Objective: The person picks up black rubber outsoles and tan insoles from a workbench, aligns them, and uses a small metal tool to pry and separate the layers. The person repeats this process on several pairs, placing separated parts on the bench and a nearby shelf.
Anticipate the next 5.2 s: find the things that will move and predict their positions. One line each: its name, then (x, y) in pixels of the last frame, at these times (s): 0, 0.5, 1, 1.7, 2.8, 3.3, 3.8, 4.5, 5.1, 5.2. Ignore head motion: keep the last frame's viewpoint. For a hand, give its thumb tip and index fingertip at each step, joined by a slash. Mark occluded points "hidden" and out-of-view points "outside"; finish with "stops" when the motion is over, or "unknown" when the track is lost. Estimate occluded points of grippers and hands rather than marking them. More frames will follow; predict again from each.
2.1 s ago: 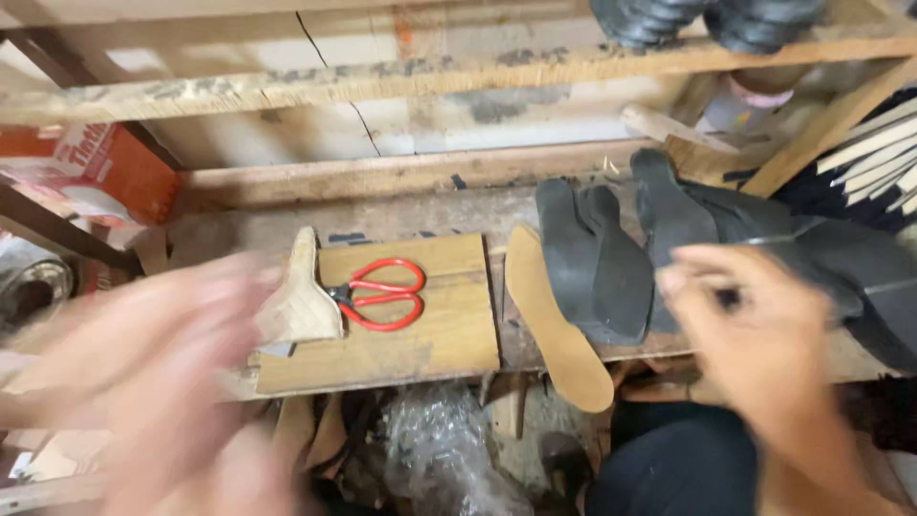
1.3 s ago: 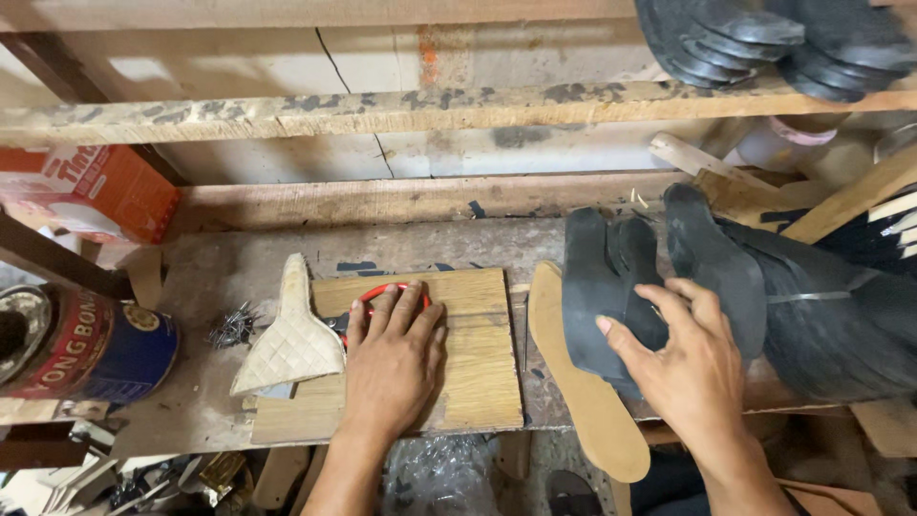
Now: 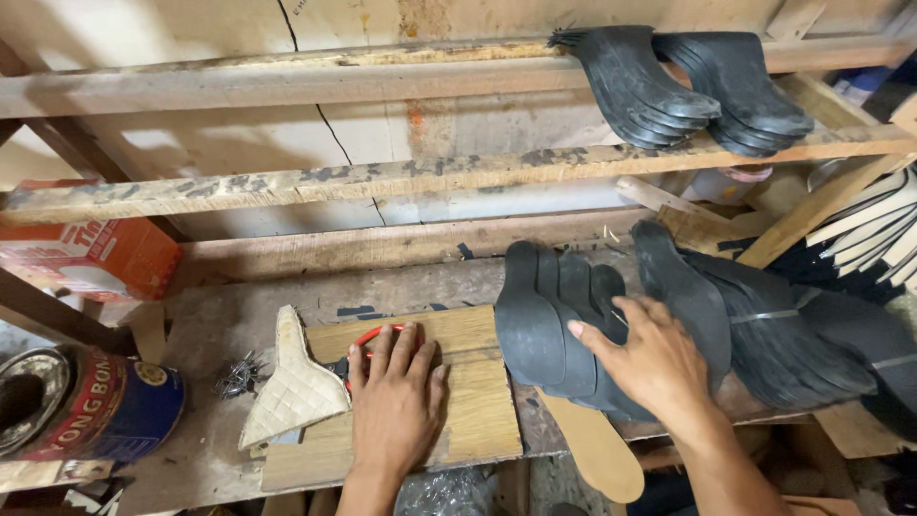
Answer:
stack of black rubber outsoles: (562, 327) (561, 323) (566, 323) (561, 325) (554, 321) (557, 320) (545, 313) (541, 309) stops
right hand: (577, 328)/(624, 297) (573, 319)/(592, 287) (576, 339)/(597, 294) (576, 338)/(601, 300) (571, 333)/(589, 293) (576, 338)/(586, 287) (535, 361)/(580, 297) (532, 375)/(561, 290) (546, 375)/(559, 292) (538, 385)/(549, 296)

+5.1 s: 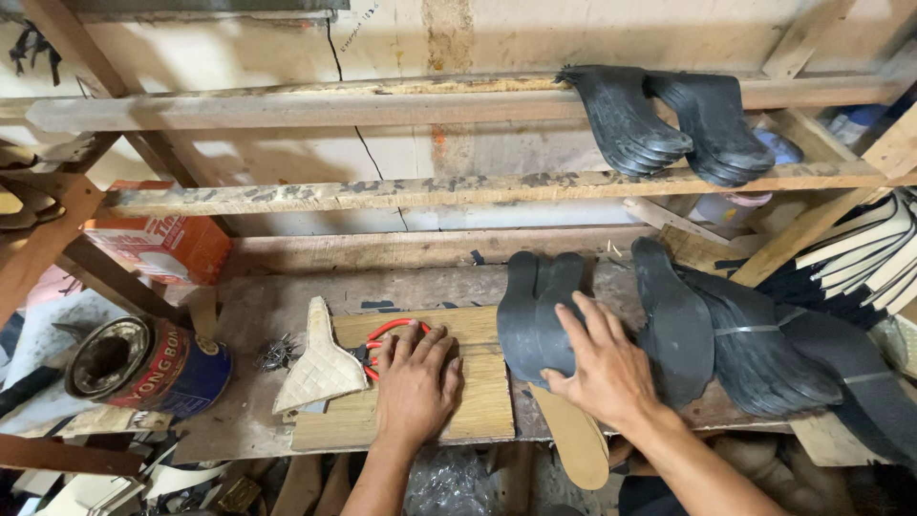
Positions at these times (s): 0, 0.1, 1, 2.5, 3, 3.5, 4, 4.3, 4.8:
stack of black rubber outsoles: (545, 318) (540, 317) (534, 310) (545, 287) stops
bunch of tan insoles: (573, 436) (573, 436) (573, 436) (573, 436) (592, 377) (616, 376) (683, 388) (620, 395) (519, 446)
left hand: (455, 363)/(447, 339) (454, 363)/(447, 338) (463, 358)/(458, 332) (456, 364)/(451, 337) (454, 364)/(449, 338) (455, 364)/(449, 337) (453, 361)/(449, 333) (531, 445)/(535, 442) (525, 478)/(527, 447)
right hand: (548, 380)/(564, 304) (540, 388)/(555, 307) (525, 341)/(532, 289) (588, 475)/(603, 439) (601, 479)/(596, 446) (623, 480)/(626, 428) (766, 480)/(775, 457) (681, 495)/(674, 461) outside/(575, 490)

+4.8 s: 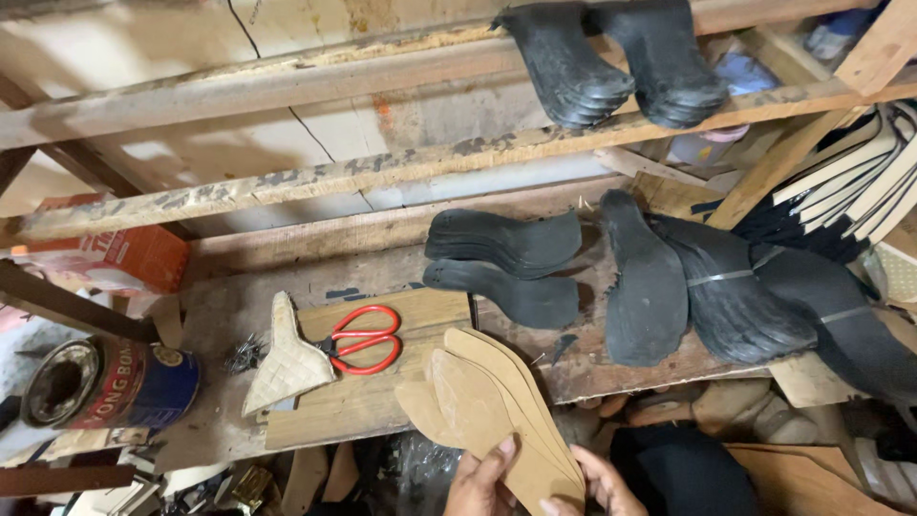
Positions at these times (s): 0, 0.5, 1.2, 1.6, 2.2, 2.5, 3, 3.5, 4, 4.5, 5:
bunch of tan insoles: (494, 419) (480, 417) (420, 352) (374, 333) (388, 339) (387, 337) (395, 328) (437, 308) (350, 314) (359, 351) (407, 355)
left hand: (507, 446)/(510, 414) (503, 457)/(499, 411) (435, 385)/(425, 358) (382, 357)/(377, 323) (383, 362)/(369, 325) (377, 358)/(370, 320) (391, 342)/(371, 313) (479, 367)/(385, 310) (377, 360)/(311, 319) (350, 359)/(395, 344) (393, 353)/(434, 348)
right hand: (555, 498)/(565, 448) (552, 470)/(555, 448) (491, 343)/(486, 343) (479, 319)/(474, 316) (480, 322)/(477, 311) (477, 325)/(476, 309) (478, 325)/(478, 308) (482, 329)/(481, 311) (487, 324)/(485, 307) (482, 325)/(485, 291) (485, 326)/(477, 310)

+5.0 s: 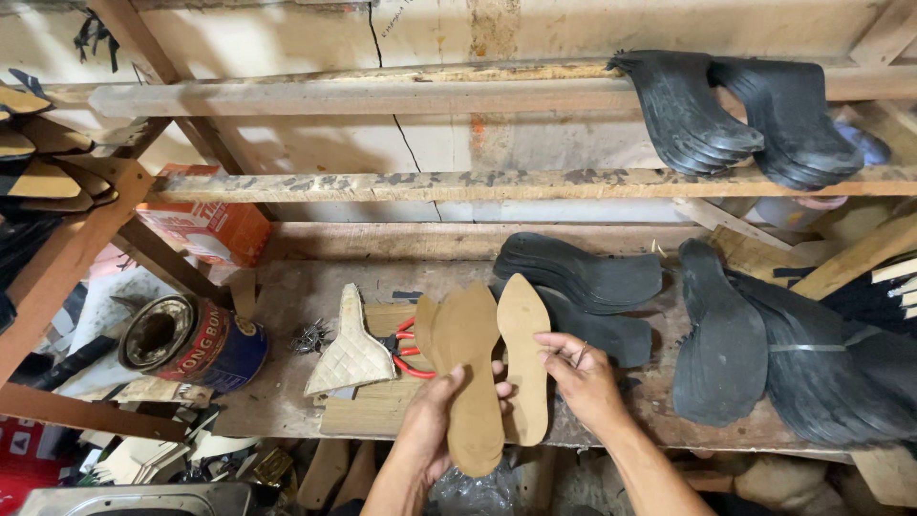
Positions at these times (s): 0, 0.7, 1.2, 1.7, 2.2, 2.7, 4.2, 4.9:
stack of black rubber outsoles: (583, 291) (583, 291) (583, 291) (583, 291) (583, 291) (583, 291) (583, 291) (585, 271)
bunch of tan insoles: (466, 370) (502, 368) (488, 362) (483, 361) (479, 355) (474, 351) (303, 333) (288, 361)
single tan insole: (526, 358) (558, 347) (546, 358) (535, 360) (553, 359) (525, 366) (558, 342) (565, 320)
left hand: (457, 365)/(494, 368) (497, 379)/(510, 365) (489, 373)/(498, 357) (483, 372)/(499, 359) (474, 368)/(496, 353) (464, 366)/(489, 354) (302, 332)/(277, 311) (512, 384)/(499, 341)
right hand: (542, 356)/(535, 338) (554, 351)/(557, 319) (548, 357)/(546, 331) (541, 361)/(543, 339) (564, 365)/(566, 345) (534, 372)/(536, 353) (565, 335)/(571, 311) (583, 345)/(580, 294)

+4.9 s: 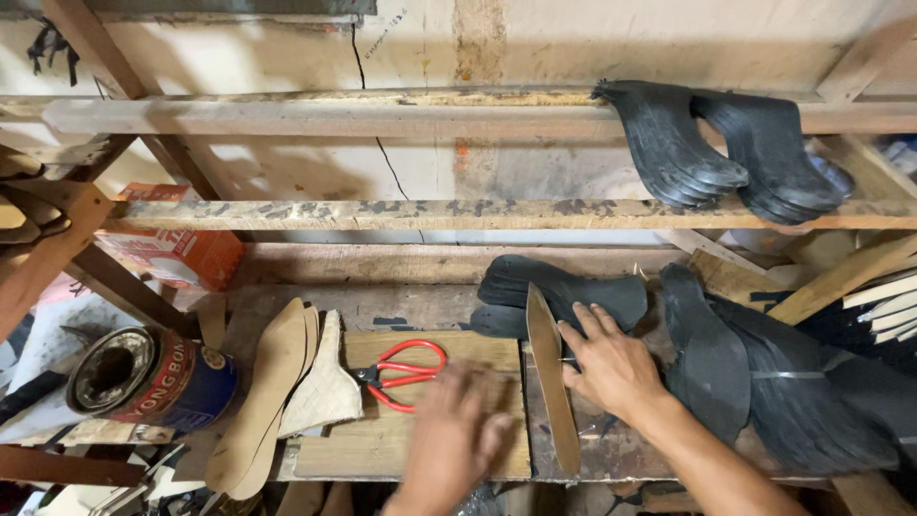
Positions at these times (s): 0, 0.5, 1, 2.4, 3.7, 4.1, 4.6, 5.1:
stack of black rubber outsoles: (570, 298) (573, 271) stops
single tan insole: (552, 376) (552, 376) (552, 376) (552, 376) (552, 376) (552, 376) (585, 342) (593, 367)
small bunch of black rubber outsoles: (705, 354) (705, 354) (705, 354) (700, 357) (526, 418) (452, 327) (450, 302) (449, 282)
left hand: (497, 415)/(484, 370) (482, 391)/(464, 353) (472, 386)/(458, 360) (471, 385)/(457, 359) (482, 453)/(482, 406) (428, 376)/(404, 367) (433, 333)/(416, 333) (436, 310)/(409, 290)
right hand: (567, 371)/(563, 318) (576, 326)/(576, 292) (690, 346)/(709, 324) (687, 373)/(742, 342) (610, 436)/(578, 411) (578, 377)/(581, 365) (586, 391)/(594, 363) (596, 412)/(596, 388)

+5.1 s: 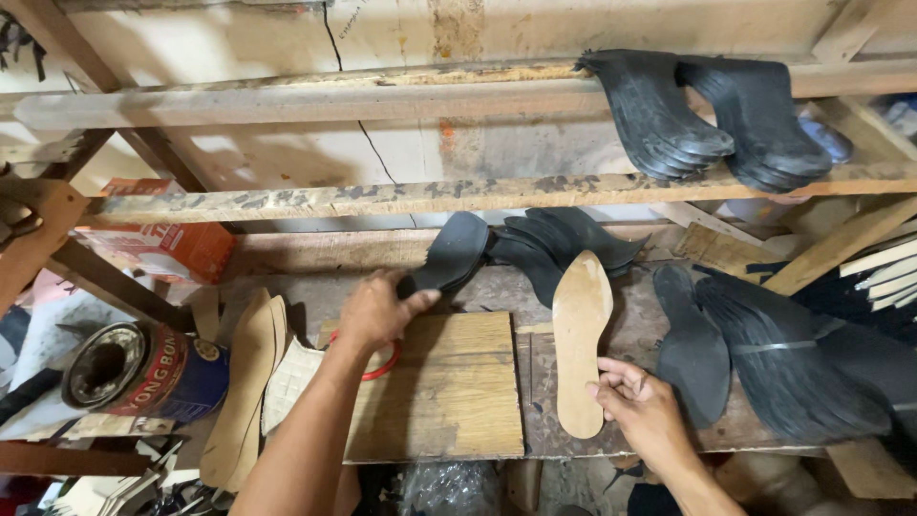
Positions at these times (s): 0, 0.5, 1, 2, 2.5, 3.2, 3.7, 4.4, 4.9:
single tan insole: (579, 344) (602, 332) (550, 386) (485, 364) (493, 378) (477, 406) (478, 425) stops
single black rubber outsole: hidden (486, 328) (501, 354) (480, 391) (485, 351) (484, 382) (483, 409) stops
left hand: (429, 294)/(402, 274) (446, 380)/(429, 328) (460, 415)/(462, 391) (424, 427)/(391, 382) (469, 439)/(456, 427) (460, 397)/(451, 378) (464, 395)/(454, 377) (460, 402)/(457, 388) (459, 398)/(455, 386)
right hand: (593, 389)/(593, 365) (611, 389)/(610, 364) (521, 405)/(516, 390) (537, 337)/(543, 309) (543, 345)/(573, 300) (532, 490)/(524, 447) outside/(526, 470) (551, 514)/(544, 470) outside/(543, 463)

